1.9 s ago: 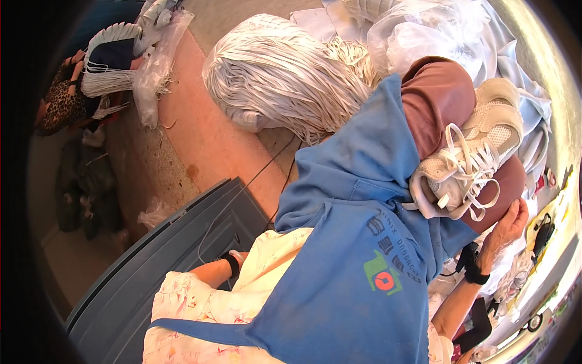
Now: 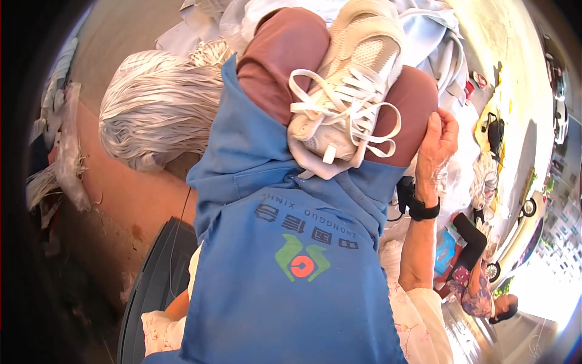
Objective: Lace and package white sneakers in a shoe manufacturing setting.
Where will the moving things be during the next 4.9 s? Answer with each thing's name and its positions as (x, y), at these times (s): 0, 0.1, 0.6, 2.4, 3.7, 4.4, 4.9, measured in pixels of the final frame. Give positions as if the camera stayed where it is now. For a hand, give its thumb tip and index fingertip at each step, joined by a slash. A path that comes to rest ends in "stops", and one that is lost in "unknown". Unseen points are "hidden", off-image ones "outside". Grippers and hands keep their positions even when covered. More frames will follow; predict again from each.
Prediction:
left hand: (313, 94)/(310, 113) (330, 94)/(326, 113) (373, 103)/(364, 121) (368, 107)/(358, 121) (324, 112)/(314, 125) (227, 188)/(224, 194) (197, 222)/(196, 226)

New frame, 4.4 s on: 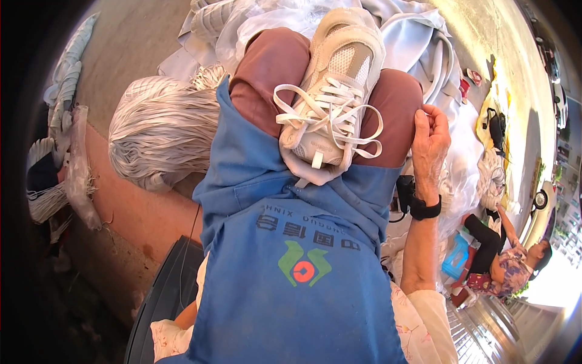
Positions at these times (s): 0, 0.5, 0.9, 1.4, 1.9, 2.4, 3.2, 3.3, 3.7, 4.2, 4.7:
stack of white sneaker uppers: (331, 104) (331, 104) (331, 104) (332, 97) (326, 98) (336, 89) (281, 72) (291, 78) (293, 74) (256, 63) (281, 82)
left hand: (231, 205)/(229, 212) (205, 239)/(204, 244) (198, 160)/(201, 180) (289, 118)/(287, 107) (279, 96)/(276, 96) (327, 189)/(339, 161) (243, 154)/(250, 114) (251, 165)/(258, 125) (278, 171)/(288, 124) (234, 141)/(232, 99) (249, 175)/(254, 137)
right hand: (421, 111)/(423, 108) (358, 141)/(359, 132) (332, 146)/(336, 135) (339, 123)/(338, 114) (341, 170)/(366, 132) (356, 152)/(372, 111) (322, 151)/(349, 105) (321, 145)/(353, 100) (342, 114)/(354, 84) (338, 118)/(354, 95) (330, 113)/(364, 84)

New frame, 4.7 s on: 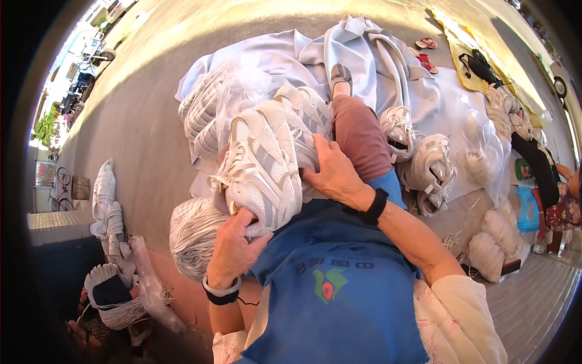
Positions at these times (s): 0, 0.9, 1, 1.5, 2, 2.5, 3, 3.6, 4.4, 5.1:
stack of white sneaker uppers: (260, 171) (231, 179) (224, 182) (207, 186) (202, 193) (248, 164) (256, 145) (248, 151) (230, 163) (314, 154)
stack of white sneaker uppers: (303, 136) (290, 130) (290, 130) (284, 154) (286, 148) (307, 141) (300, 129) (294, 130) (402, 174) (405, 190)
left hand: (268, 237)/(259, 212) (254, 244)/(241, 225) (234, 248)/(218, 225) (207, 251)/(186, 222) (210, 254)/(188, 227) (261, 230)/(255, 212) (256, 203)/(245, 185) (254, 212)/(246, 186) (196, 239)/(173, 200) (280, 235)/(272, 196)
right hand: (305, 171)/(317, 135) (280, 181)/(289, 139) (281, 186)/(291, 142) (300, 185)/(300, 147) (296, 161)/(293, 144) (323, 126)/(317, 122) (311, 141)/(322, 139) (310, 129)/(328, 118) (438, 159)/(415, 147) (411, 214)/(403, 170)

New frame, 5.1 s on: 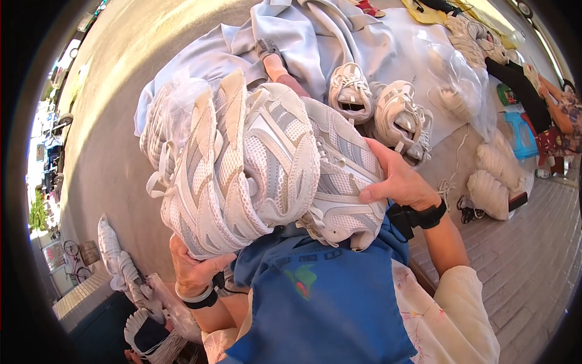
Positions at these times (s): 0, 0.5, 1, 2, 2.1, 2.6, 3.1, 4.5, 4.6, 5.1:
stack of white sneaker uppers: (235, 168) (266, 115) (287, 203) (270, 250) (255, 248) (207, 185) (331, 126) (277, 105) (297, 103) (338, 80)
stack of white sneaker uppers: (347, 173) (462, 128) (486, 132) (366, 191) (361, 193) (403, 175) (474, 144) (434, 145) (427, 144) (423, 140)
left hand: (231, 260)/(214, 223) (247, 222)/(222, 169) (234, 297)/(219, 237) (236, 326)/(224, 255) (223, 324)/(193, 255) (195, 284)/(148, 220) (297, 225)/(296, 143) (268, 172)/(243, 132) (298, 165)/(281, 134) (337, 128)/(337, 104)
right hand: (362, 200)/(349, 142) (498, 148)/(494, 116) (511, 142)/(516, 126) (393, 221)/(394, 161) (388, 228)/(389, 164) (432, 191)/(430, 142) (480, 148)/(487, 140) (455, 160)/(448, 152) (444, 162)/(437, 152) (442, 157)/(431, 147)

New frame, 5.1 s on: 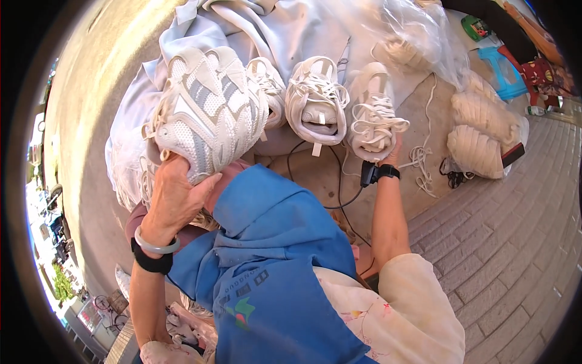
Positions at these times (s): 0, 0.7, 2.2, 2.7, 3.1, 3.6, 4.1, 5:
stack of white sneaker uppers: (209, 111) (248, 104) (258, 91) (264, 90) (260, 92) (231, 103) stops
stack of white sneaker uppers: (374, 114) (366, 106) (355, 103) stops
clear plastic bag: (138, 172) (138, 172) (138, 172) (138, 172) (138, 172) (138, 172) (138, 172) (137, 203)
left hand: (212, 176)/(206, 148) (246, 156)/(248, 137) (264, 152)/(262, 134) (208, 226)/(196, 203) (190, 244)/(178, 227) (194, 231)/(172, 218) (149, 239)/(145, 230) (105, 248)/(105, 240)
right hand: (402, 129)/(387, 119) (357, 140)/(378, 121) (263, 120)/(279, 93) (278, 101)/(290, 80) (276, 97)/(285, 77) (207, 119)/(212, 95) (182, 189)/(165, 162) (178, 193)/(162, 166)

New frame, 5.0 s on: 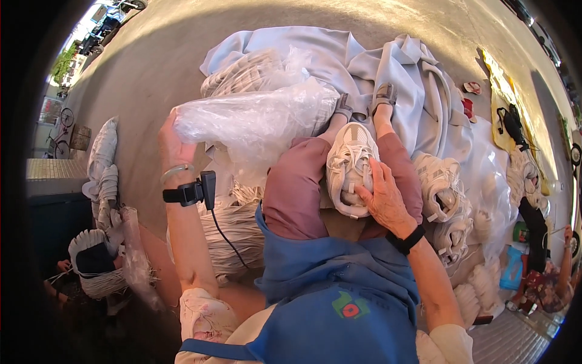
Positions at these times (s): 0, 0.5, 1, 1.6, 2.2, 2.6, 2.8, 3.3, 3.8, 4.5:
stack of white sneaker uppers: (352, 168) (350, 169) (360, 169) (372, 164) (379, 165) (354, 174) (354, 172) (406, 158) (418, 158) (434, 171)
clear plastic bag: (255, 123) (184, 193) (179, 213) (236, 199) (239, 184) stops
left hand: (174, 110)/(185, 104) (87, 199)/(91, 187) (80, 260)/(79, 241) (208, 248)/(215, 246) (300, 246)/(294, 241) (327, 220)/(321, 194) (331, 216)/(322, 191) (329, 218)/(326, 197) (342, 200)/(345, 177) (342, 208)/(346, 191)
right hand: (359, 190)/(372, 159) (358, 186)/(371, 155) (397, 165)/(395, 150) (421, 170)/(422, 153) (434, 172)/(434, 155) (385, 187)/(393, 167) (354, 212)/(365, 189) (422, 188)/(425, 172) (421, 189)/(431, 176) (435, 199)/(444, 182)

